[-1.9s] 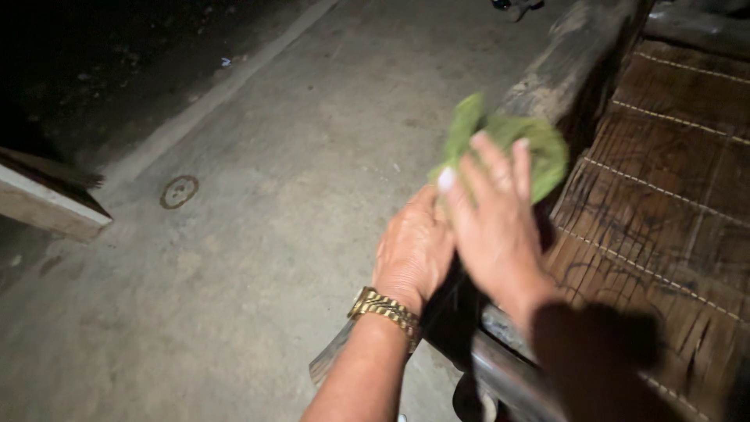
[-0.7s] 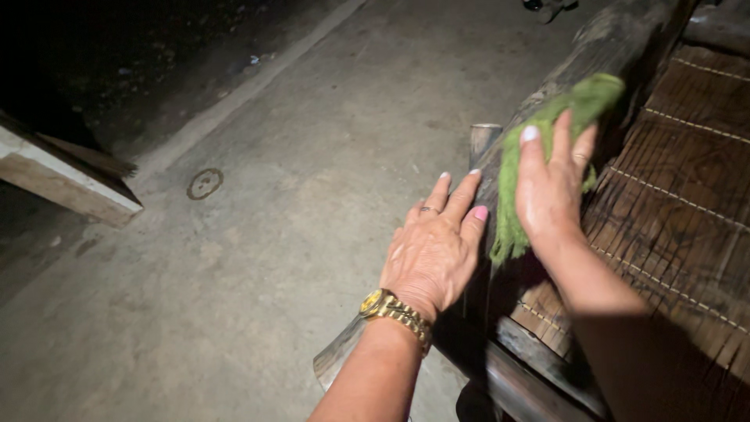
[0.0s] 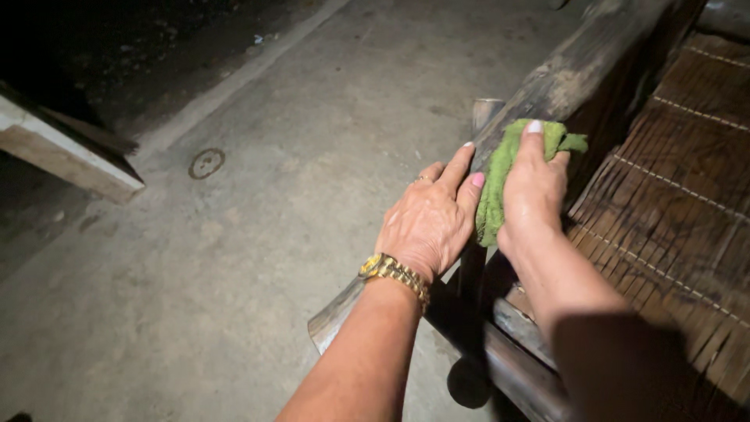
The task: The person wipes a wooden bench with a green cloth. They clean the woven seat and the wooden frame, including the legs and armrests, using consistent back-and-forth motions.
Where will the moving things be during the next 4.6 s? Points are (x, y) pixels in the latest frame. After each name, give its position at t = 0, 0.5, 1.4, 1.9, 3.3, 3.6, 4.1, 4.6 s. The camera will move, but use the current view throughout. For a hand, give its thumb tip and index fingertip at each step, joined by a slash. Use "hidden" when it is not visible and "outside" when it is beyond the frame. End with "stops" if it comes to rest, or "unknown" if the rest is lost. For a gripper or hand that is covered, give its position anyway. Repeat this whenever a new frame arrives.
green cloth: (518, 170) (505, 192) (623, 363) (546, 374) (519, 339) (556, 372) (514, 344) outside
left hand: (478, 178)/(464, 146) (479, 174)/(472, 148) (503, 282)/(512, 227) (506, 331)/(515, 280) (428, 250)/(486, 177) (416, 253)/(475, 184) (424, 255)/(476, 185) (417, 263)/(473, 191)
right hand: (535, 126)/(533, 136) (513, 167)/(514, 163) (576, 341)/(589, 345) (523, 360)/(545, 347) (482, 355)/(510, 318) (513, 376)/(540, 340) (487, 357)/(512, 327) (490, 350)/(512, 323)

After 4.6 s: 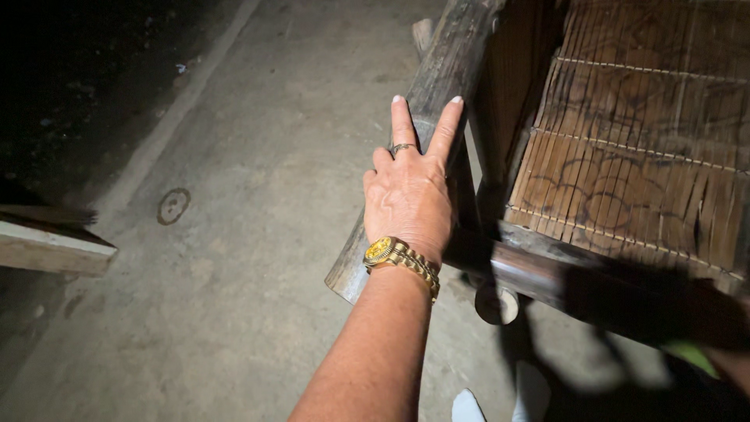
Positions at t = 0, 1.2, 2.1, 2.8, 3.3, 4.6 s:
green cloth: (691, 355) (558, 264) (535, 261) (505, 239) (465, 108) (678, 325)
left hand: (420, 189)/(455, 95) (425, 172)/(456, 94) (434, 171)/(461, 94) (446, 154)/(447, 82) (423, 111)/(414, 95) (620, 272)/(564, 257)
right hand: (511, 272)/(525, 241) (535, 293)/(544, 245) (518, 261)/(520, 248) (505, 208)/(504, 205) (442, 116)/(462, 101) (664, 364)/(632, 307)

